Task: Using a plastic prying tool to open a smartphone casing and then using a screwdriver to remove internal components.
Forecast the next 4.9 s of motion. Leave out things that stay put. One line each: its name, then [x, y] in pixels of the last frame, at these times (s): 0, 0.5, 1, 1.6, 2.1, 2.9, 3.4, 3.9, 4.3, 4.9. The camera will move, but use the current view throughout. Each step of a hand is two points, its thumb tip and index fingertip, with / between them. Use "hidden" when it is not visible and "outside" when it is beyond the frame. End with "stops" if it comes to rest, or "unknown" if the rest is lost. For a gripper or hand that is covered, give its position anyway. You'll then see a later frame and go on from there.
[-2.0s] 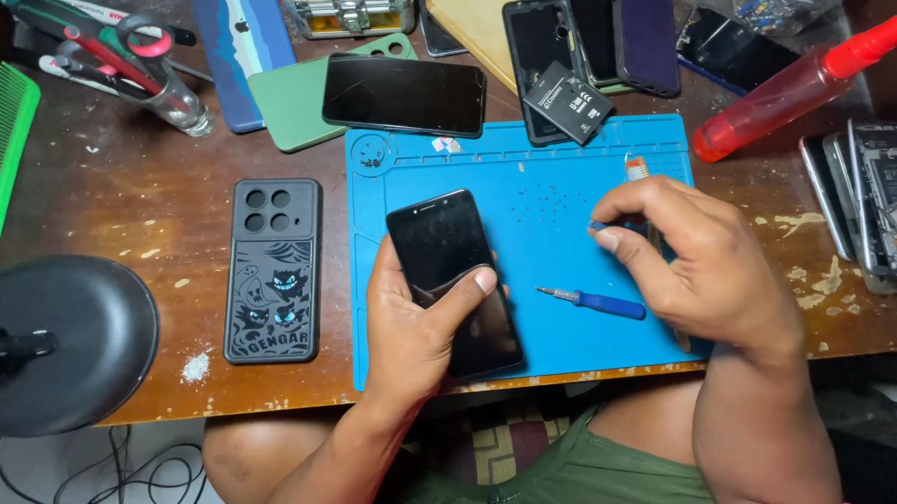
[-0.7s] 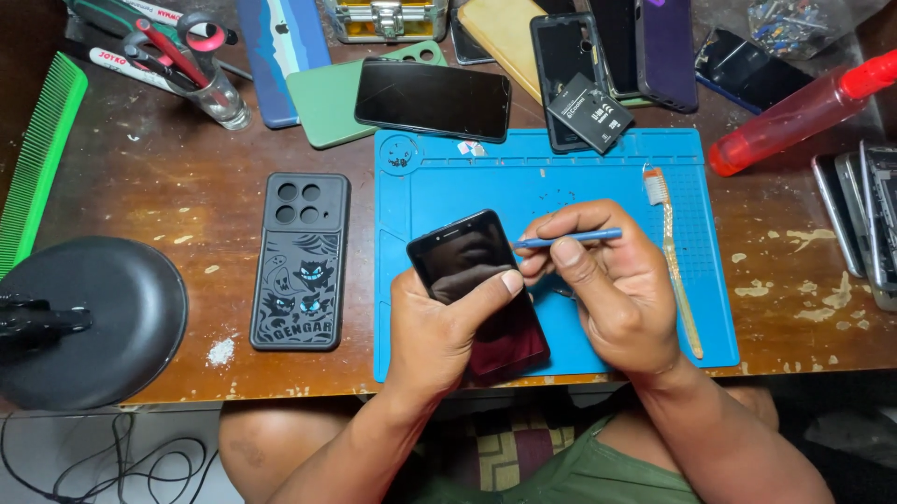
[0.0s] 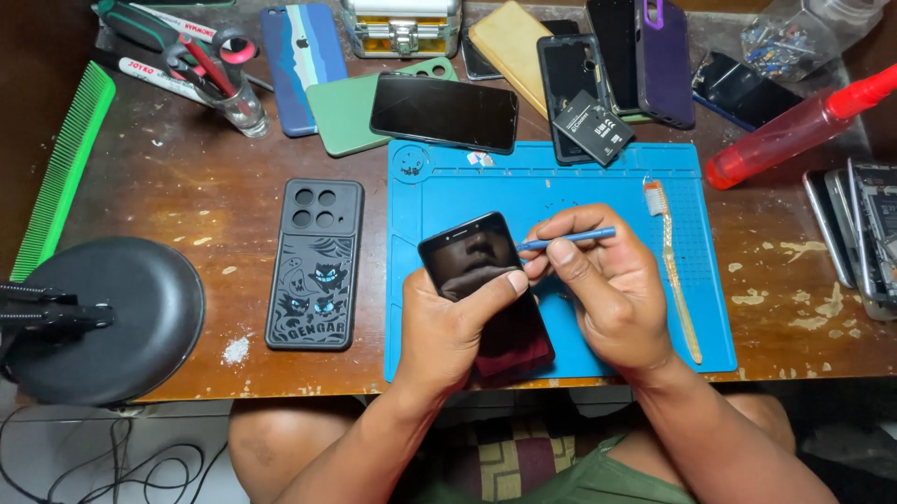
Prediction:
black smartphone: [488, 297] [492, 297] [504, 299] [501, 299] [501, 299] [494, 294] [489, 290] [485, 290] [476, 284] [440, 266]
blue plastic prying tool: [566, 239] [566, 262] [586, 270] [586, 274] [582, 279] [577, 289] [576, 291] [574, 296] [576, 304] [559, 316]
left hand: [526, 277]/[533, 259] [525, 278]/[518, 278] [539, 284]/[540, 277] [541, 286]/[546, 278] [538, 284]/[539, 281] [521, 272]/[520, 262] [516, 268]/[513, 258] [513, 265]/[509, 257] [503, 258]/[495, 247] [463, 236]/[446, 218]
right hand: [555, 244]/[544, 234] [554, 267]/[549, 257] [571, 274]/[569, 262] [571, 278]/[570, 267] [565, 283]/[568, 273] [557, 293]/[557, 280] [557, 297]/[557, 283] [556, 300]/[557, 286] [556, 308]/[553, 291] [539, 318]/[539, 301]

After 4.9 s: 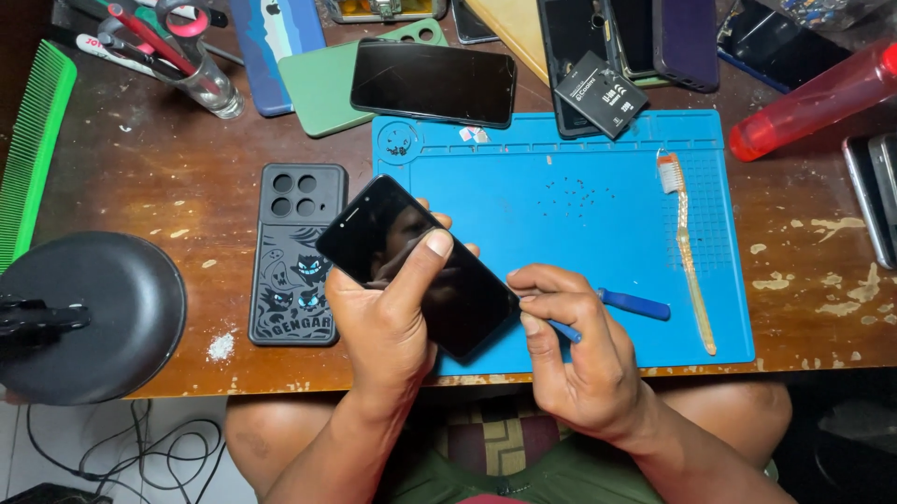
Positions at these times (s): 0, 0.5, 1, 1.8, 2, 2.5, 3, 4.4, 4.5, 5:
black smartphone: [419, 269] [475, 285] [484, 286] [486, 287] [479, 284] [479, 285] [475, 284] [480, 288] stops
blue plastic prying tool: [552, 322] [611, 273] [584, 276] [581, 279] [590, 281] [582, 282] [581, 287] [620, 264] [623, 268] [622, 276]
left hand: [443, 236]/[426, 213] [508, 263]/[503, 244] [526, 281]/[494, 253] [528, 280]/[494, 248] [518, 277]/[487, 249] [518, 274]/[489, 248] [515, 273]/[483, 249] [522, 280]/[489, 263] stops
right hand: [531, 324]/[530, 304] [590, 279]/[589, 265] [565, 284]/[565, 274] [560, 288]/[566, 267] [570, 289]/[576, 271] [565, 292]/[566, 279] [562, 298]/[562, 286] [602, 272]/[587, 268] [620, 274]/[585, 271] [608, 282]/[586, 267]

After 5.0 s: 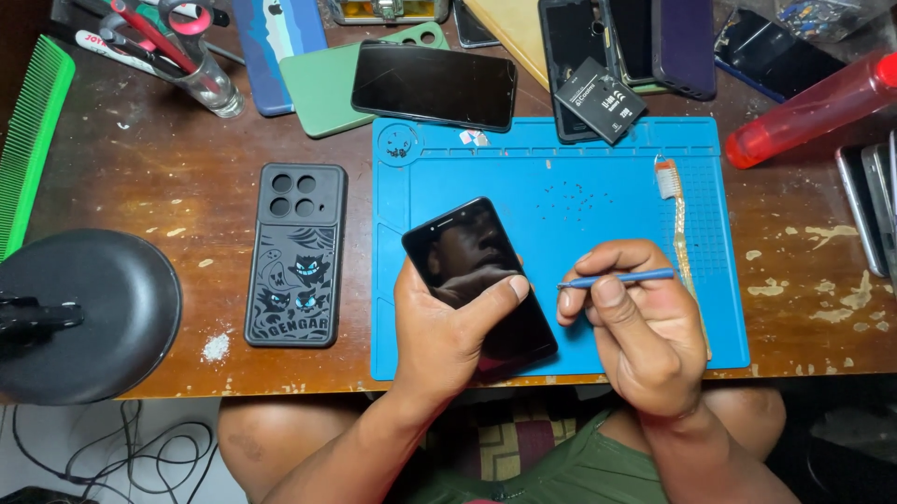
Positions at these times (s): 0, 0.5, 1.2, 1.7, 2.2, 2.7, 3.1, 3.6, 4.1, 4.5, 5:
black smartphone: [481, 287] [480, 286] [480, 288] [479, 289] [480, 288] [480, 289] [486, 290] [497, 296] [490, 298] [504, 308] [507, 312]
blue plastic prying tool: [619, 277] [591, 286] [582, 294] [579, 295] [578, 296] [565, 327] [564, 339] [576, 337] [638, 295] [604, 285] [603, 285]
left hand: [523, 282]/[486, 262] [520, 278]/[483, 254] [516, 281]/[491, 266] [515, 281]/[479, 256] [516, 280]/[478, 252] [518, 282]/[475, 260] [516, 292]/[482, 267] [530, 299]/[502, 274] [526, 295]/[504, 260] [537, 293]/[531, 277] [543, 299]/[539, 273]
right hand: [606, 283]/[584, 269] [571, 291]/[560, 277] [557, 295]/[558, 282] [551, 296]/[552, 285] [553, 294]/[554, 284] [530, 303]/[538, 293] [529, 299]/[538, 291] [537, 300]/[549, 291] [608, 290]/[610, 277] [590, 289]/[577, 262] [580, 288]/[567, 273]

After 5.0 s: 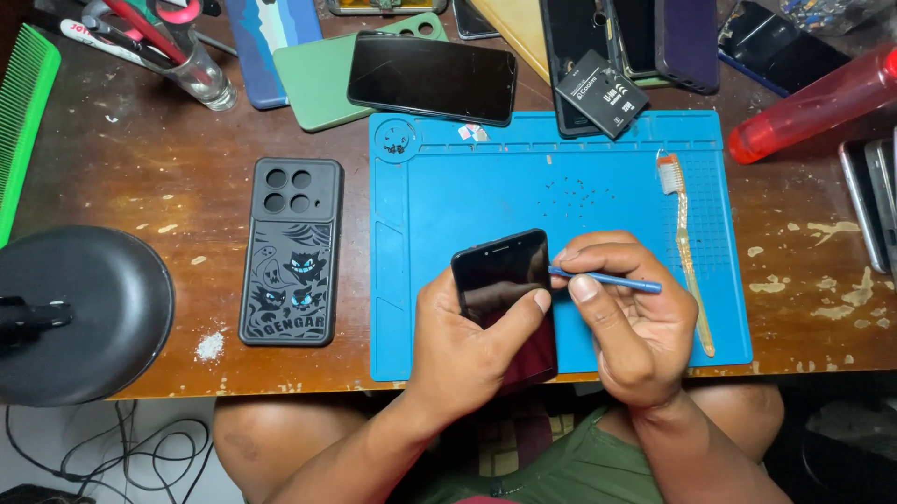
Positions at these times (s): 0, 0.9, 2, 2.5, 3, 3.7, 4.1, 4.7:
blue plastic prying tool: [604, 279] [603, 278] [599, 273] [596, 276] [597, 278] [593, 282] [585, 287] [582, 294]
left hand: [543, 293]/[539, 266] [541, 289]/[537, 265] [537, 287]/[527, 265] [536, 285]/[527, 274] [536, 288]/[529, 271] [532, 282]/[524, 268] [526, 278]/[512, 268] [520, 273]/[505, 271]
right hand: [581, 282]/[567, 267] [576, 281]/[578, 268] [572, 278]/[573, 263] [569, 279]/[567, 265] [569, 282]/[570, 269] [565, 283]/[566, 273] [557, 286]/[555, 275] [555, 292]/[553, 281]

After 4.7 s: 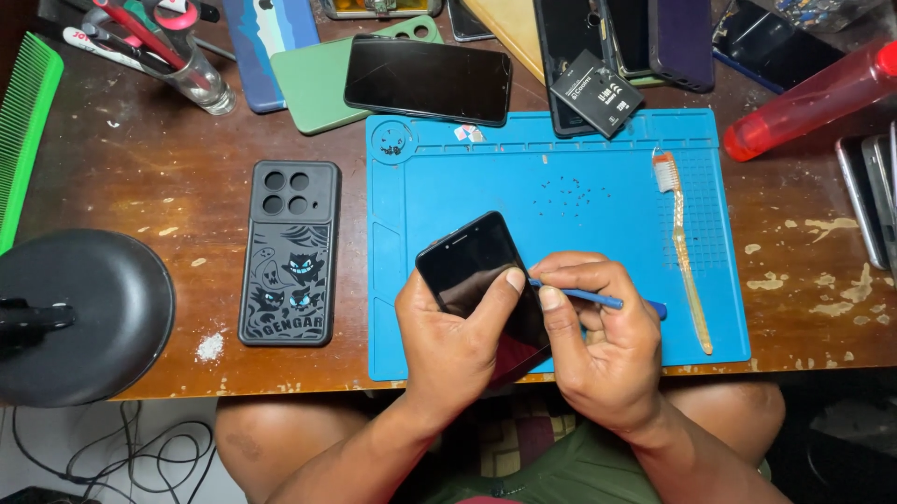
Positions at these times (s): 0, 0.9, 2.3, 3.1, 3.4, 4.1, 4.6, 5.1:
black smartphone: [488, 295] [480, 290] [435, 268] [457, 260] [449, 257] [439, 259] stops
blue plastic prying tool: [577, 293] [578, 284] [564, 295] [590, 290] [588, 293] [596, 288] [591, 282] [616, 277]
left hand: [516, 272]/[501, 270] [509, 266]/[489, 263] [456, 238]/[442, 245] [526, 274]/[500, 237] [517, 272]/[491, 238] [504, 262]/[467, 217] [497, 255]/[460, 222] [496, 259]/[453, 215]
right hand: [551, 290]/[549, 279] [554, 288]/[548, 277] [535, 300]/[527, 283] [563, 290]/[561, 282] [559, 294]/[555, 282] [566, 288]/[566, 278] [559, 278]/[562, 271] [589, 276]/[584, 261]

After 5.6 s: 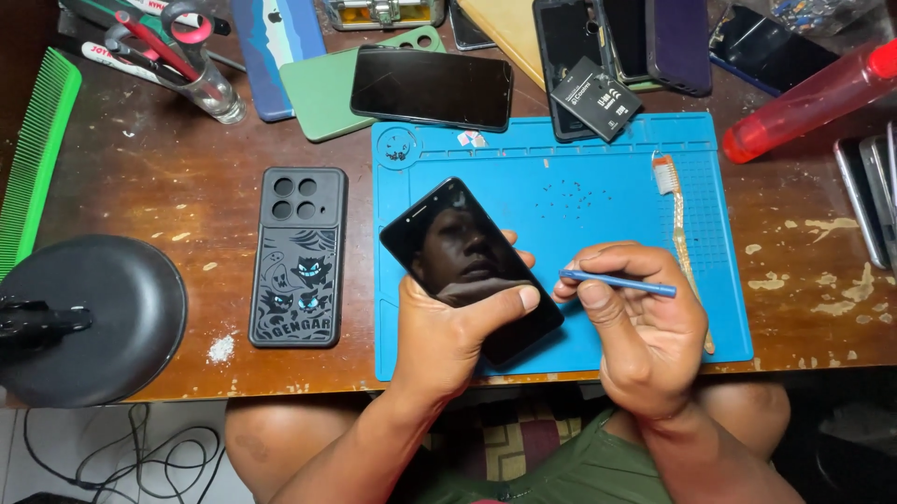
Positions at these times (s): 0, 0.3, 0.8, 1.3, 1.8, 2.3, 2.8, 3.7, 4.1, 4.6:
black smartphone: [472, 273] [482, 278] [487, 285] [491, 287] [495, 291] [515, 300] [530, 315] [533, 322] [534, 329] [535, 333]
blue plastic prying tool: [617, 281] [602, 290] [598, 294] [586, 305] [590, 303] [614, 297] [641, 280] [651, 264] [653, 253] [647, 252]
left hand: [535, 294]/[512, 242] [541, 302]/[522, 250] [539, 289]/[524, 300] [537, 287]/[518, 314] [542, 294]/[538, 304] [557, 322]/[556, 310] [567, 339]/[543, 331] [567, 351]/[530, 337] [560, 359]/[521, 342] [555, 367]/[512, 350]
right hand: [589, 282]/[590, 268] [574, 294]/[573, 281] [567, 297]/[567, 286] [555, 299]/[556, 288] [556, 295]/[564, 286] [577, 278]/[581, 279] [605, 270]/[618, 264] [609, 260]/[624, 253] [614, 256]/[619, 254] [603, 260]/[604, 259]

